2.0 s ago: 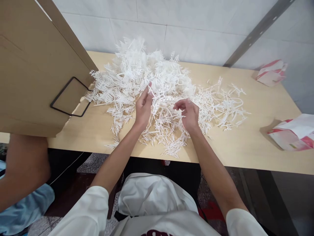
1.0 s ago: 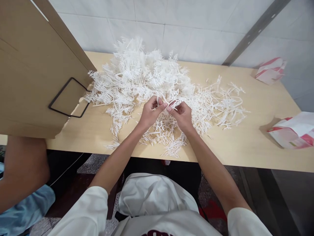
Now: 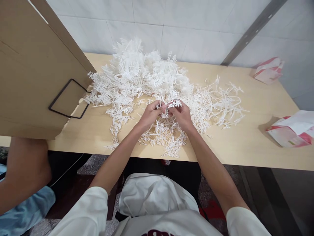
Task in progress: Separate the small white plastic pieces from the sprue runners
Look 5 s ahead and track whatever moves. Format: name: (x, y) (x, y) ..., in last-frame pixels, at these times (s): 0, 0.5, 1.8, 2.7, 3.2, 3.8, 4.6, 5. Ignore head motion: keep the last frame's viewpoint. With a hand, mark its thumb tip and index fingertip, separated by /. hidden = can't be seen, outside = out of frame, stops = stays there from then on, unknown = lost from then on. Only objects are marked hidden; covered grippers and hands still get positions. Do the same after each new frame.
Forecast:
white plastic sprue with small pieces: (169, 104) (168, 106) (167, 104) (167, 104) (165, 105) (169, 105) (167, 105) (161, 106)
left hand: (169, 105)/(164, 111) (168, 109)/(166, 113) (162, 109)/(159, 111) (164, 109)/(164, 110) (165, 104)/(164, 110) (165, 111)/(165, 113) (166, 106)/(165, 109) (164, 101)/(160, 108)
right hand: (167, 107)/(169, 105) (168, 107)/(169, 110) (171, 109)/(174, 112) (165, 112)/(167, 117) (169, 108)/(167, 111) (169, 111)/(169, 113) (165, 115)/(167, 115) (165, 111)/(165, 111)

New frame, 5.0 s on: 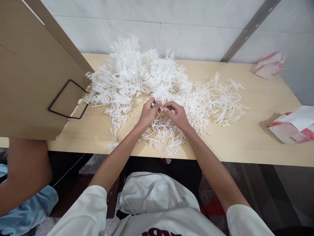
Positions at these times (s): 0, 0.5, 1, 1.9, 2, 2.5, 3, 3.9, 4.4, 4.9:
white plastic sprue with small pieces: (160, 105) (158, 107) (164, 103) (168, 100) (168, 100) (164, 104) (162, 105) (165, 106) (163, 102) (161, 106)
left hand: (162, 99)/(158, 107) (159, 98)/(157, 104) (165, 104)/(166, 102) (159, 100)/(159, 97) (160, 101)/(159, 95) (165, 103)/(162, 101) (172, 110)/(165, 104) (171, 114)/(165, 107) (168, 104)/(164, 105) (168, 105)/(166, 109)
right hand: (164, 109)/(163, 109) (165, 108)/(163, 110) (165, 104)/(165, 105) (171, 101)/(180, 88) (167, 104)/(175, 92) (163, 109)/(166, 94) (167, 104)/(166, 103) (172, 99)/(172, 98) (169, 101)/(169, 100) (164, 105)/(163, 104)

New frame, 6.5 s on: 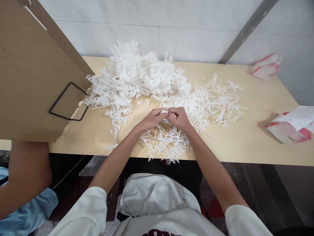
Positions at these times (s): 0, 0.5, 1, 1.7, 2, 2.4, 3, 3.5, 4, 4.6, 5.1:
white plastic sprue with small pieces: (164, 113) (162, 112) (150, 100) (127, 94) (144, 97) (158, 105) (160, 109) (160, 111) (163, 111) (162, 110) (154, 104)
heap of loose white plastic pieces: (166, 141) (166, 141) (166, 141) (175, 110) (183, 98) (194, 112) stops
left hand: (168, 114)/(169, 117) (164, 106)/(160, 111) (156, 97)/(155, 101) (130, 88)/(135, 90) (150, 94)/(150, 98) (162, 103)/(162, 106) (162, 107)/(164, 106) (164, 110)/(165, 111) (158, 115)/(166, 112) (168, 110)/(165, 114) (161, 101)/(161, 104)
right hand: (170, 116)/(176, 119) (173, 108)/(174, 114) (173, 100)/(169, 97) (163, 129)/(159, 128) (173, 108)/(172, 109) (162, 107)/(161, 103) (165, 108)/(164, 109) (167, 111)/(168, 115) (168, 112)/(169, 116) (168, 112)/(166, 117) (172, 101)/(169, 95)

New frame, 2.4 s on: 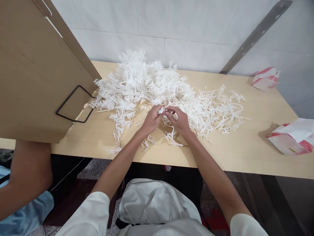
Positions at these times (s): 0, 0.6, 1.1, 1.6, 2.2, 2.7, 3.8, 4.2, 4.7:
white plastic sprue with small pieces: (162, 111) (163, 114) (163, 117) (166, 117) (165, 116) (157, 110) (165, 115) (166, 117) (163, 113)
left hand: (166, 110)/(165, 112) (165, 113)/(167, 112) (167, 116)/(167, 117) (161, 121)/(168, 118) (171, 117)/(168, 120) (164, 107)/(165, 110) (160, 119)/(166, 116) (161, 119)/(166, 118) (163, 113)/(164, 113)
right hand: (166, 113)/(164, 109) (168, 115)/(166, 115) (169, 117)/(171, 121) (171, 118)/(172, 122) (171, 118)/(169, 123) (175, 108)/(172, 102) (168, 119)/(166, 118) (169, 119)/(169, 123) (166, 115)/(164, 112)

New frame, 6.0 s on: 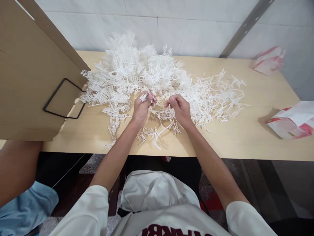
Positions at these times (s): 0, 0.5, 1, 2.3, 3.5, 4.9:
white plastic sprue with small pieces: (145, 98) (156, 100) (153, 97) (166, 105) (163, 101) (163, 105)
left hand: (156, 92)/(153, 97) (163, 100)/(167, 92) (159, 97)/(145, 77) (165, 109)/(167, 107) (164, 102)/(162, 105) (163, 107)/(162, 108)
right hand: (171, 98)/(168, 103) (164, 103)/(163, 101) (164, 104)/(165, 109) (168, 109)/(172, 107) (165, 102)/(166, 107) (170, 104)/(172, 107)

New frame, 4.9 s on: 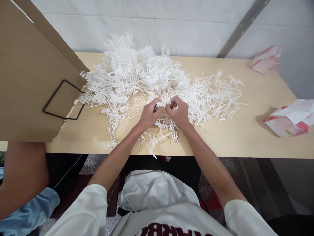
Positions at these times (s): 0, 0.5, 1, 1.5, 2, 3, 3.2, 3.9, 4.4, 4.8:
left hand: (161, 107)/(160, 108) (162, 108)/(164, 103) (161, 108)/(161, 107) (160, 106)/(162, 105) (160, 111)/(161, 110) (157, 105)/(159, 102) (158, 106)/(160, 103) (158, 110)/(161, 101) (167, 105)/(165, 105) (166, 105)/(166, 105)
right hand: (168, 104)/(170, 107) (167, 105)/(171, 108) (170, 106)/(175, 110) (165, 103)/(163, 103) (169, 107)/(165, 106) (165, 101)/(162, 102) (163, 103)/(162, 107) (168, 100)/(166, 97) (169, 99)/(166, 103) (169, 99)/(166, 104)

